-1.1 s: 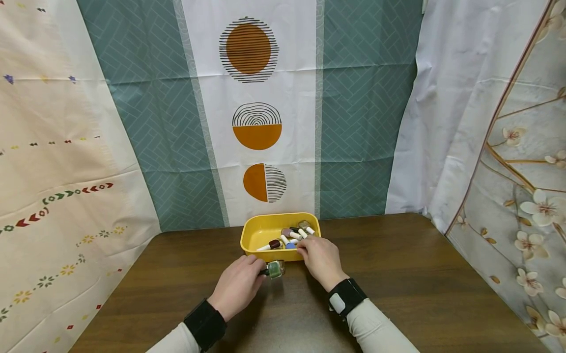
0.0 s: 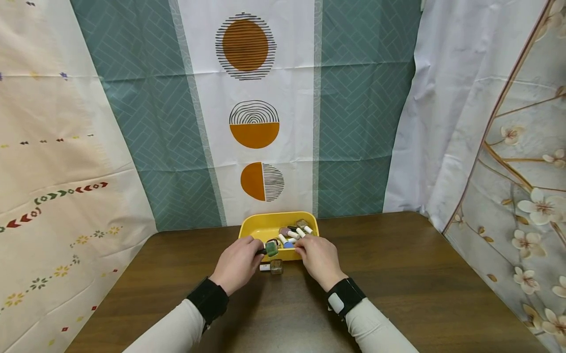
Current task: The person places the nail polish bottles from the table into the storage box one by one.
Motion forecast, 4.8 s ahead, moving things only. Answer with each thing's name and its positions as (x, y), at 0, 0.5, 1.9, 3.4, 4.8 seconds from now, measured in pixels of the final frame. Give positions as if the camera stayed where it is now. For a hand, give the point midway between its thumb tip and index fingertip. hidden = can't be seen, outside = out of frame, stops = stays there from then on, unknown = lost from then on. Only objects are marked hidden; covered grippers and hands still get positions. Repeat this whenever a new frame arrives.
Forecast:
green nail polish bottle with black cap: (270, 248) (270, 234) (270, 233) (271, 236) hidden
left hand: (260, 258) (261, 243) (262, 238) (261, 241) (273, 242)

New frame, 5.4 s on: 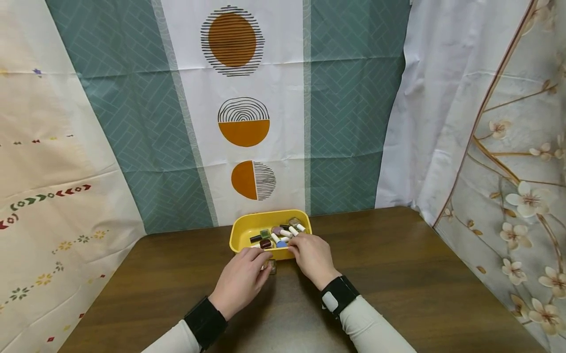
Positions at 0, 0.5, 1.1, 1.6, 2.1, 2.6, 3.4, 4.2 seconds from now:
left hand: (270, 266) (266, 270) (263, 270) (264, 273) (263, 274) (260, 275) (259, 278) (259, 280)

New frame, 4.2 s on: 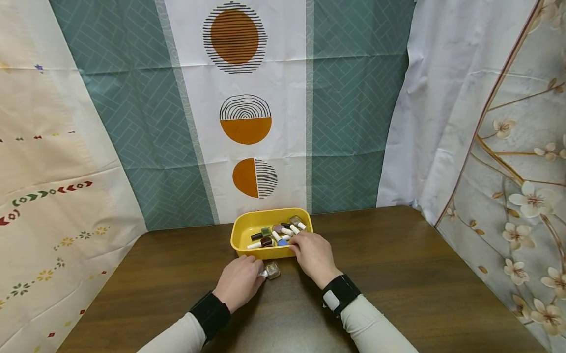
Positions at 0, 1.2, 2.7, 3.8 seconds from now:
gold nail polish bottle with white cap: (271, 271) (274, 269) (269, 246) (265, 231)
left hand: (260, 278) (263, 279) (259, 258) (256, 241)

